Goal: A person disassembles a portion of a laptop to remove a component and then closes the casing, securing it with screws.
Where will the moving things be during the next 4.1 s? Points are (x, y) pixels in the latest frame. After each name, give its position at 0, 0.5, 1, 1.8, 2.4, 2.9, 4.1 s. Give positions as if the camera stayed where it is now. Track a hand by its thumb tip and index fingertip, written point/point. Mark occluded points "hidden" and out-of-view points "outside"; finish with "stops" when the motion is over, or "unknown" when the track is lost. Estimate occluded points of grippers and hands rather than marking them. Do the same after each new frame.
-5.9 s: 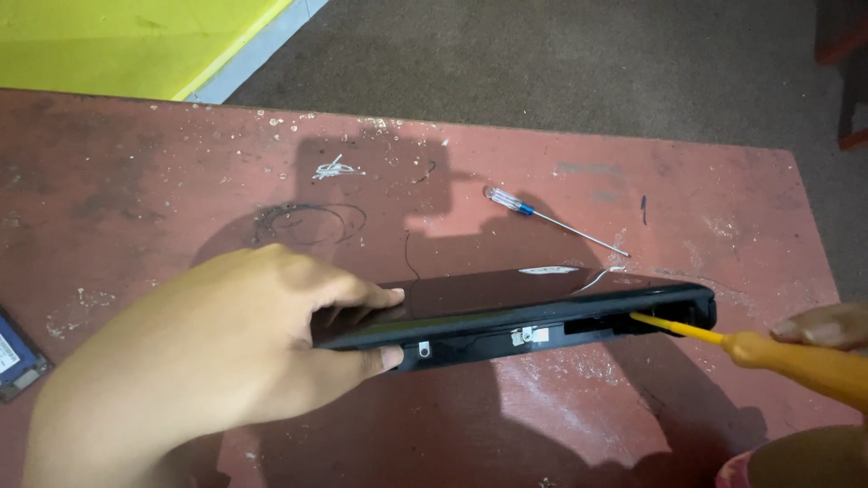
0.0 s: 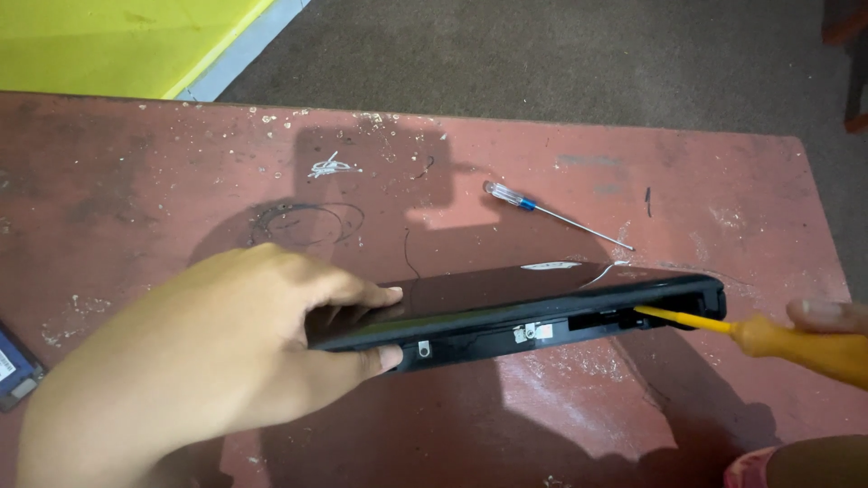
black laptop: (515, 317) (511, 321) (522, 321) (483, 319) (469, 335) (479, 322) (469, 328)
yellow and red screwdriver: hidden hidden hidden (661, 318) (638, 324) (640, 318) (646, 311)
blue RAM module: (7, 363) (7, 363) (7, 363) (7, 363) (7, 363) (7, 363) (421, 322)
left hand: (383, 357)/(394, 311) (380, 364)/(382, 343) (386, 359)/(386, 348) (403, 283)/(360, 282) (389, 286)/(350, 276) (35, 411)/outside (397, 342)/(400, 342)

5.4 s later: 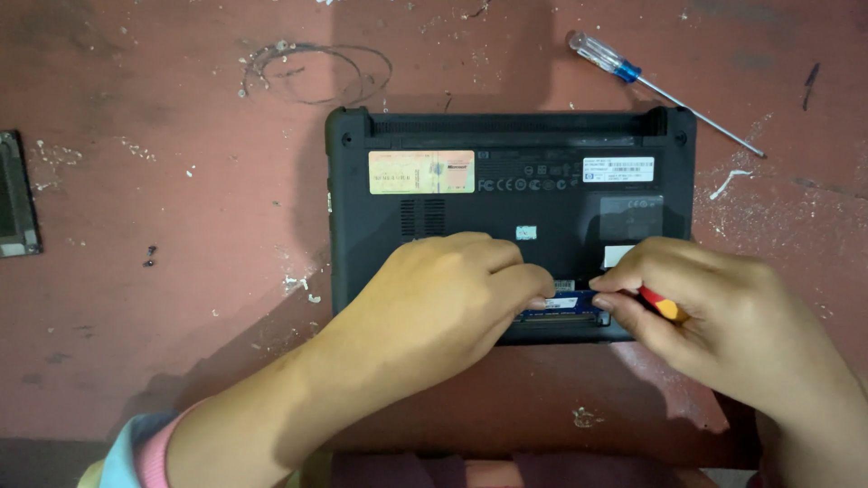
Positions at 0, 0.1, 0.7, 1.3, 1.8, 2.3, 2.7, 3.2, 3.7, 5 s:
yellow and red screwdriver: (669, 309) (669, 310) (663, 310) (663, 308) (663, 301) (663, 294) (664, 289) (688, 265) (758, 243) hidden
black memory cover panel: (14, 192) (14, 192) (14, 192) (14, 192) (14, 192) (14, 192) (14, 192) outside (420, 245) (568, 324)
left hand: (519, 293)/(538, 295) (517, 293)/(537, 294) (499, 301)/(527, 296) (500, 296)/(521, 300) (511, 269)/(508, 298) (508, 297)/(536, 250) (377, 218)/(353, 164) outside (457, 253)/(475, 226) (552, 321)/(538, 307)
right hand: (607, 305)/(604, 295) (607, 305)/(607, 300) (613, 295)/(609, 296) (608, 293)/(604, 292) (602, 301)/(596, 282) (617, 344)/(577, 308) (642, 277)/(603, 257) (666, 241)/(623, 231) (712, 216)/(686, 199) (657, 366)/(610, 302)

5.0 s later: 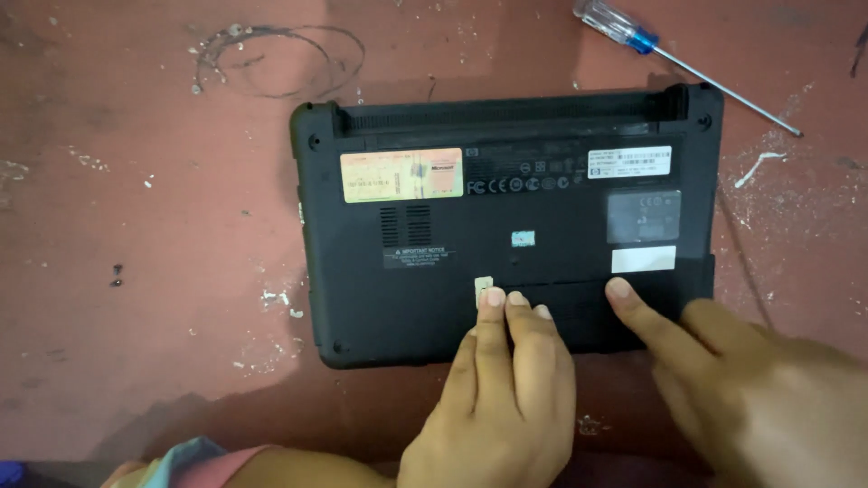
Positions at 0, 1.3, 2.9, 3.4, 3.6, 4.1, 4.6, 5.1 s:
yellow and red screwdriver: hidden outside (802, 300) (776, 336) (795, 325) (804, 339) (769, 312) (781, 329)
black memory cover panel: (570, 316) (556, 301) stops
left hand: (551, 318)/(535, 302) (527, 381)/(492, 317) (563, 336)/(591, 289) (717, 378)/(726, 302) (731, 340)/(765, 288) (735, 363)/(780, 312) (761, 380)/(771, 309) (720, 355)/(759, 290)
right hand: (668, 356)/(618, 289) outside (856, 282)/(830, 268) outside/(787, 277) outside/(807, 217) (788, 383)/(851, 315) (787, 351)/outside (857, 373)/(842, 279)

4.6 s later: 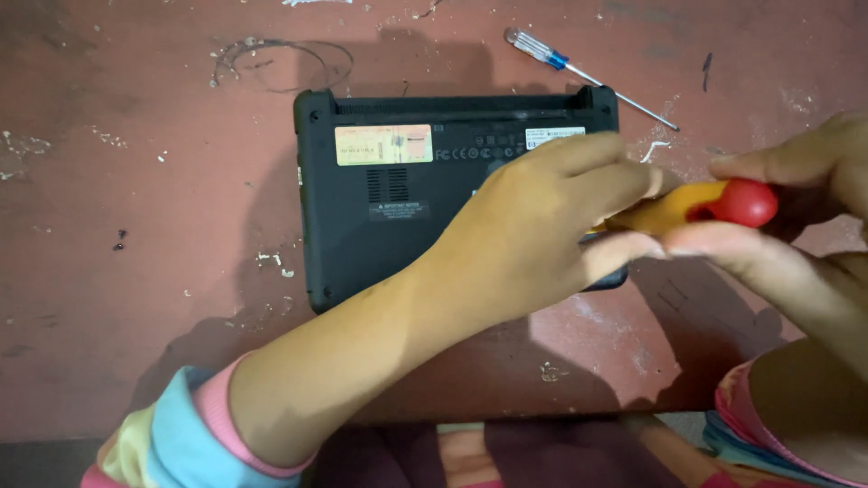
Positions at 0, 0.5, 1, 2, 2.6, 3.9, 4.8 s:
yellow and red screwdriver: (665, 214) (671, 219) (695, 211) (697, 219) (746, 237) (551, 203) hidden
left hand: (664, 254)/(659, 196) (638, 247)/(652, 189) (655, 227)/(769, 170) (725, 249)/(760, 185) (709, 232)/(804, 215) (460, 251)/(471, 129) (616, 221)/(617, 148)
right hand: (683, 246)/(729, 168) (722, 244)/(699, 177) (781, 32)/(762, 37) (701, 38)/(707, 32) (708, 29)/(716, 34) (549, 226)/(610, 155) (505, 221)/(599, 147)

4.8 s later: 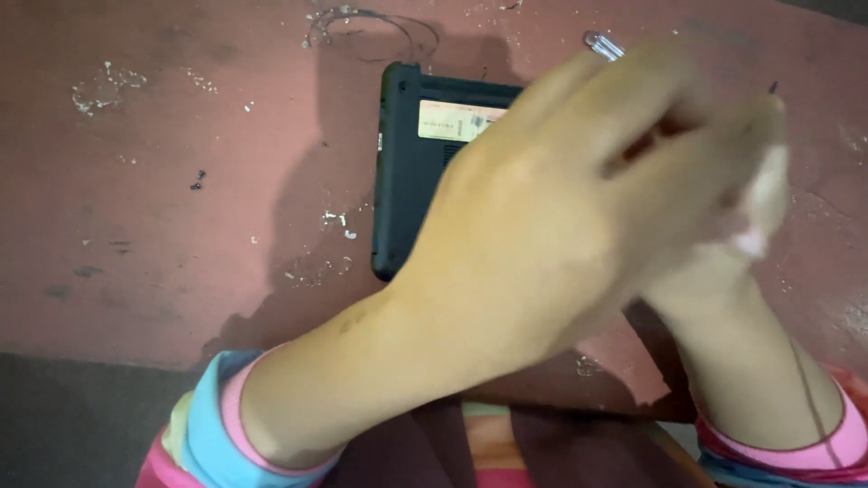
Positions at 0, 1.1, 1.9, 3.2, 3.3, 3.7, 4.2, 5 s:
yellow and red screwdriver: hidden (710, 167) (640, 221) (626, 212) (629, 212) (642, 209) (647, 198) (657, 201)
left hand: (730, 190)/(764, 112) (713, 160)/(748, 140) (726, 203)/(697, 192) (707, 207)/(687, 185) (687, 184)/(696, 174) (640, 201)/(714, 186) (665, 198)/(711, 165) (696, 189)/(714, 174)
right hand: (575, 203)/(681, 141) (697, 128)/(704, 112) stops

